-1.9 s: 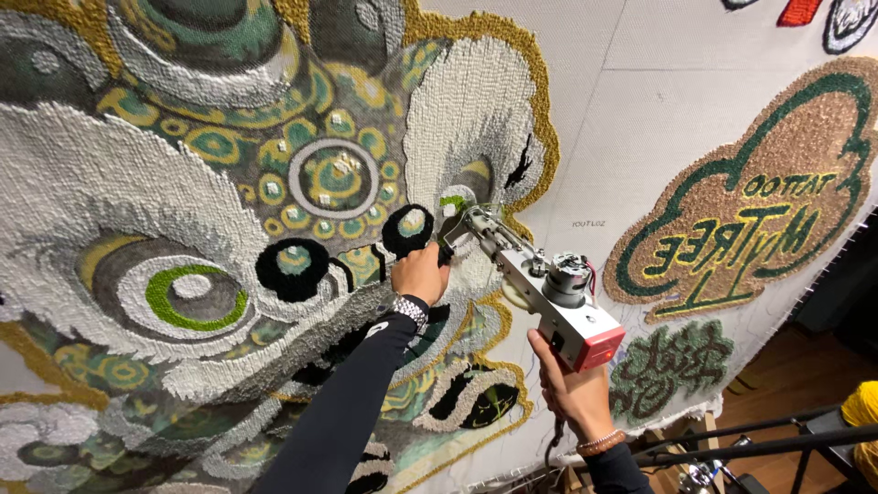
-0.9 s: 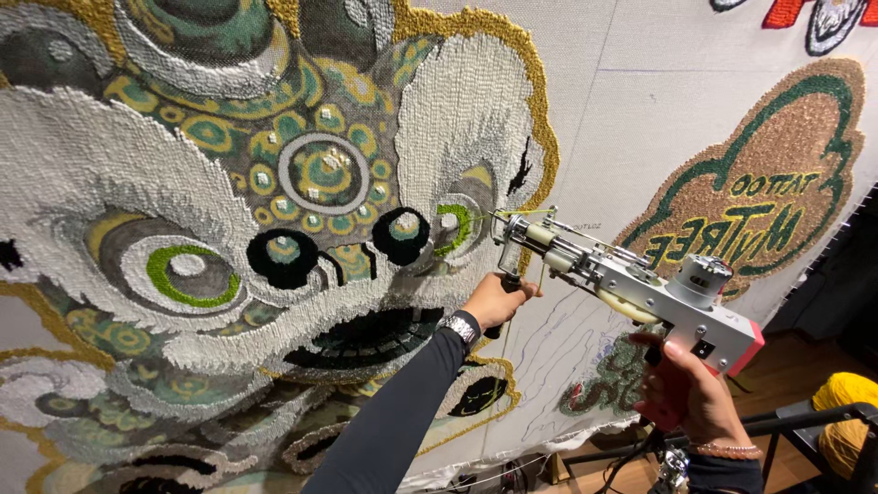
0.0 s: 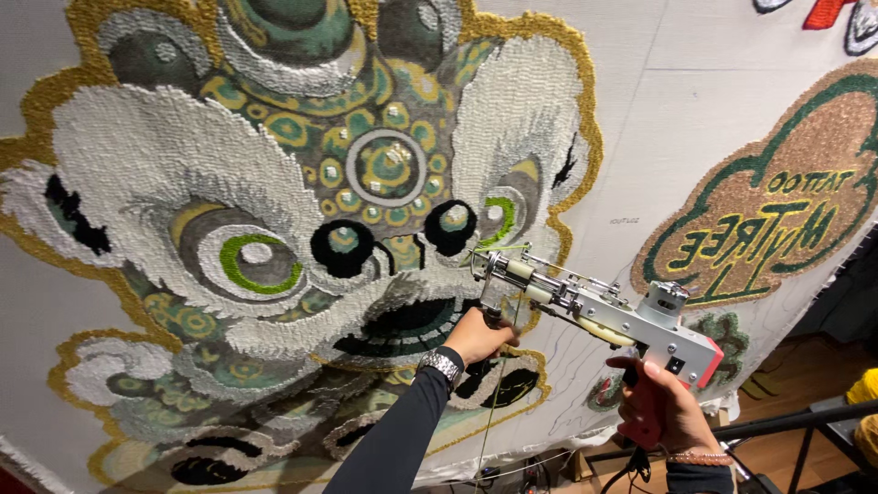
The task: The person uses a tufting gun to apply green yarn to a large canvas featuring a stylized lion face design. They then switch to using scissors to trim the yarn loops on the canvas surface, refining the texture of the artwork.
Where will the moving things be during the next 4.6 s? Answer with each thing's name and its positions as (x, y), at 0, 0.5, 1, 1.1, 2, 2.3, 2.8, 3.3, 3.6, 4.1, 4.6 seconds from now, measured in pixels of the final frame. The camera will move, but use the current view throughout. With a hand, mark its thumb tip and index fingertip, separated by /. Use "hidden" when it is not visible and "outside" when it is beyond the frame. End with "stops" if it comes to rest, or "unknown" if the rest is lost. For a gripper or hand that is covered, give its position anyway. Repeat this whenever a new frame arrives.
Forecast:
silver and red tufting gun: (624, 324) (607, 332) (650, 326) (656, 320) (643, 289) (622, 282) (598, 275) (589, 277) (593, 277) (675, 288) (679, 314)
green yarn strand: (497, 391) (466, 409) (505, 384) (512, 378) (504, 365) (494, 359) hidden hidden hidden (503, 364) (526, 387)
left hand: (513, 332)/(516, 335) (495, 339)/(490, 344) (539, 312)/(531, 323) (545, 302)/(538, 312) (535, 280)/(529, 287) (522, 270)/(512, 277) (506, 252)/(484, 262) (509, 250)/(480, 247) (515, 253)/(500, 265) (568, 282)/(576, 285) (559, 308)/(558, 312)
right hand: (648, 367)/(610, 362) (629, 376)/(593, 375) (666, 375)/(631, 375) (668, 364)/(635, 365) (653, 326)/(622, 336) (617, 320)/(608, 330) (584, 303)/(584, 322) (576, 312)/(583, 337) (580, 316)/(591, 341) (694, 338)/(669, 334) (707, 364)/(661, 366)

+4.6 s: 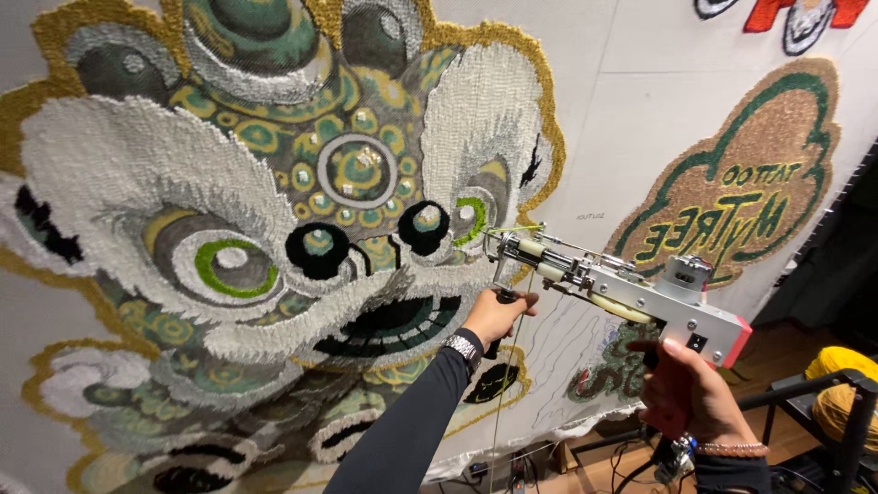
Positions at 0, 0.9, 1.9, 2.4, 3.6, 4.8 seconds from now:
silver and red tufting gun: (641, 298) (512, 299) (270, 303) (286, 395) (396, 341) (398, 360)
green yarn strand: (505, 377) (423, 407) (417, 438) (425, 188) hidden (291, 453)
left hand: (532, 300)/(532, 304) (421, 327)/(431, 333) (177, 350)/(203, 347) (202, 423)/(214, 430) (316, 378)/(325, 386) (327, 367)/(324, 373)
right hand: (666, 341)/(626, 347) (582, 333)/(526, 346) (540, 328)/(553, 335) (498, 107)/(495, 107) (423, 366)/(414, 382) (381, 398)/(390, 419)

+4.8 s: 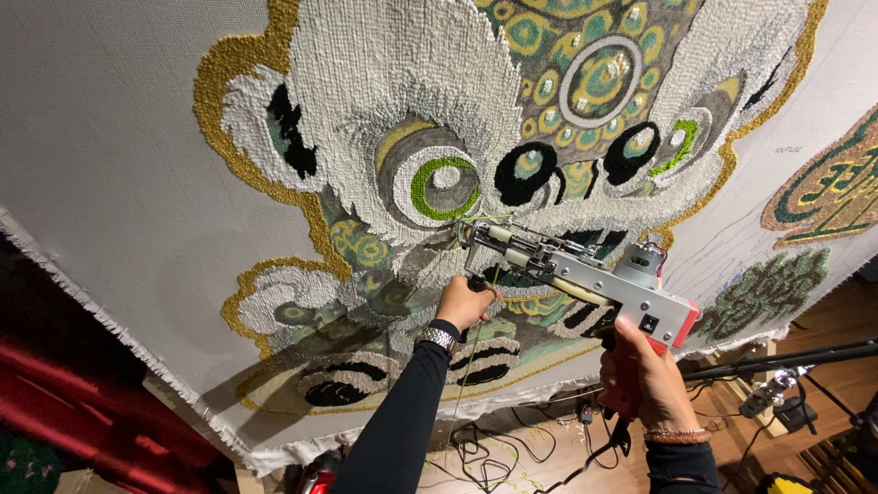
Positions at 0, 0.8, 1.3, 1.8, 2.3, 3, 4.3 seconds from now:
silver and red tufting gun: (604, 285) (571, 268) (507, 282) (530, 281) (529, 272) (534, 268) (628, 290)
green yarn strand: (465, 370) (472, 356) (450, 350) (447, 339) (449, 336) (449, 333) (494, 367)
left hand: (495, 291)/(488, 297) (483, 267)/(475, 274) (437, 252)/(418, 260) (427, 249)/(413, 251) (425, 242)/(415, 242) (428, 240)/(420, 236) (527, 273)/(527, 279)
right hand: (619, 321)/(620, 341) (576, 313)/(587, 333) (506, 338)/(530, 328) (516, 330)/(525, 360) (516, 319)/(525, 352) (523, 314)/(528, 338) (649, 342)/(615, 345)

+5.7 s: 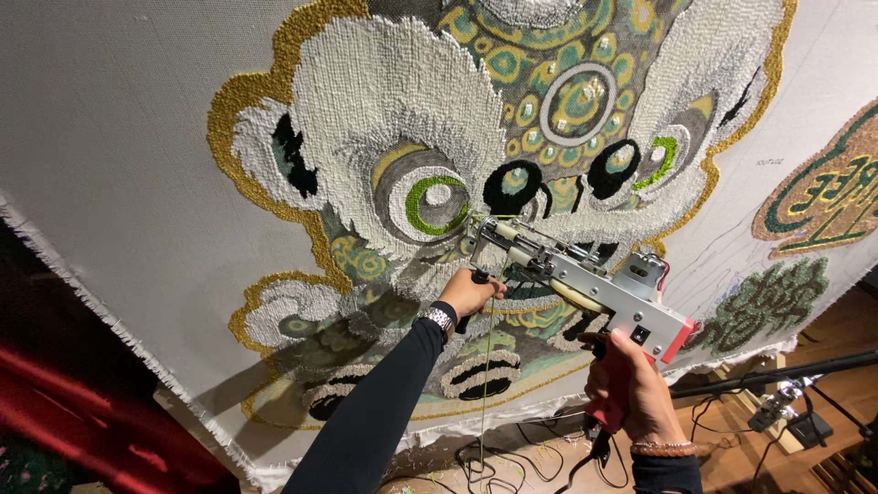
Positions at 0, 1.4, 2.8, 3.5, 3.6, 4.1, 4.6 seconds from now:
silver and red tufting gun: (601, 290) (551, 273) (552, 263) (599, 265) (610, 263) (644, 282) (614, 288)
green yarn strand: (487, 364) hidden hidden (483, 353) (492, 355) (516, 354) (500, 361)
left hand: (498, 284)/(502, 290) (464, 248)/(449, 262) (470, 239)/(459, 258) (514, 251)/(515, 248) (519, 254)/(522, 252) (541, 263)/(538, 269) (519, 283)/(511, 290)
right hand: (616, 332)/(581, 340) (543, 309)/(535, 327) (539, 308)/(545, 327) (610, 311)/(606, 328) (632, 313)/(613, 323) (668, 327)/(623, 326) (643, 338)/(603, 341)

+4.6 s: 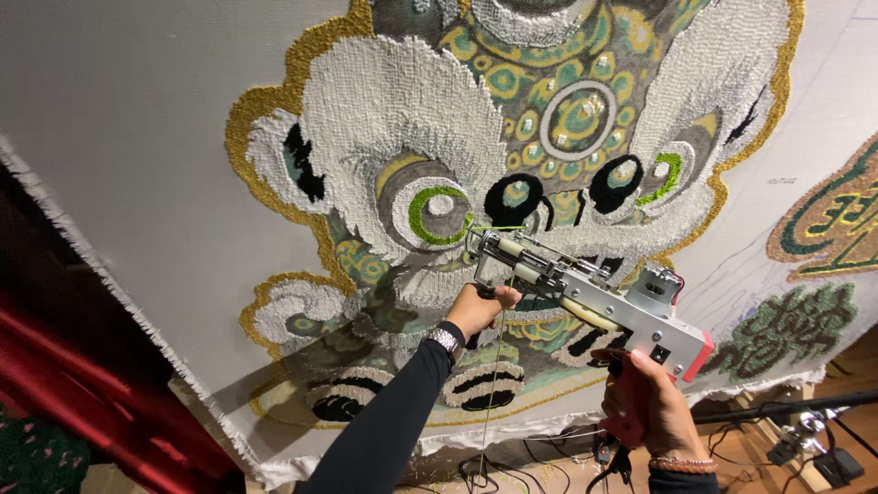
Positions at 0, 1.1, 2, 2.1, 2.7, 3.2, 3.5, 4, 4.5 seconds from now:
silver and red tufting gun: (610, 303) (583, 316) (599, 267) (598, 266) (588, 261) (535, 246) stops
green yarn strand: (495, 370) (467, 388) (469, 365) (469, 363) (465, 356) (428, 353) (453, 334) stops
left hand: (517, 294)/(510, 301) (482, 317)/(478, 330) (486, 276)/(485, 280) (483, 275)/(487, 278) (487, 263)/(478, 271) (480, 241)/(474, 246) (468, 229)/(451, 245) (465, 222)/(450, 238) (463, 223)/(444, 244)
right hand: (636, 354)/(597, 355) (629, 353)/(600, 371) (640, 309)/(610, 321) (636, 306)/(600, 320) (618, 295)/(584, 315) (529, 305)/(557, 263) (512, 297)/(531, 272) (507, 296)/(523, 276) (513, 293)/(527, 311)

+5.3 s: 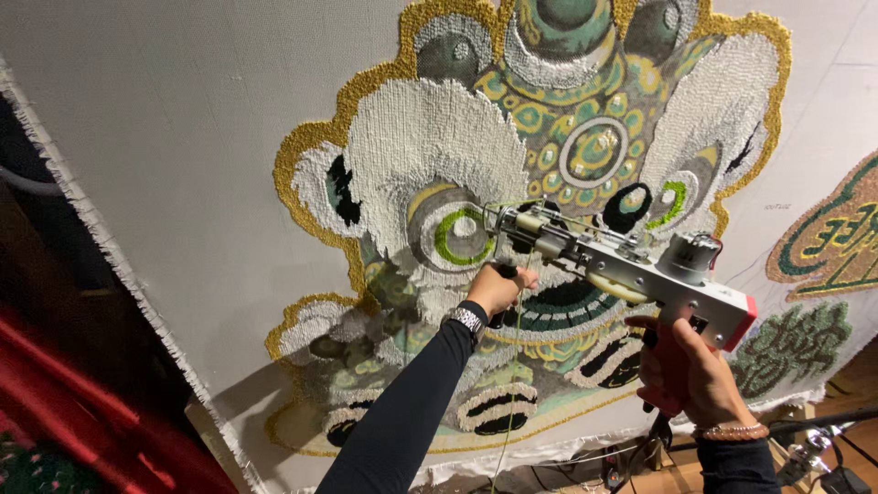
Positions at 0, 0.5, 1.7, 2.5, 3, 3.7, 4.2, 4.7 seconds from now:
silver and red tufting gun: (638, 274) (622, 277) (554, 251) (554, 256) (562, 257) (649, 242) (661, 266) (707, 317)
green yarn strand: (513, 370) (507, 371) (487, 351) (555, 307) (552, 315) (541, 366) (532, 381) (564, 402)
left hand: (532, 274)/(532, 283) (527, 281)/(522, 290) (491, 252)/(472, 267) (495, 245)/(488, 256) (504, 253)/(492, 259) (543, 251)/(547, 263) (560, 272)/(554, 279) (612, 296)/(606, 294)
right hand: (677, 323)/(631, 323) (659, 315)/(627, 326) (567, 295)/(575, 260) (598, 303)/(597, 264) (614, 296)/(608, 245) (692, 282)/(683, 279) (724, 306)/(670, 299) (784, 353)/(769, 326)

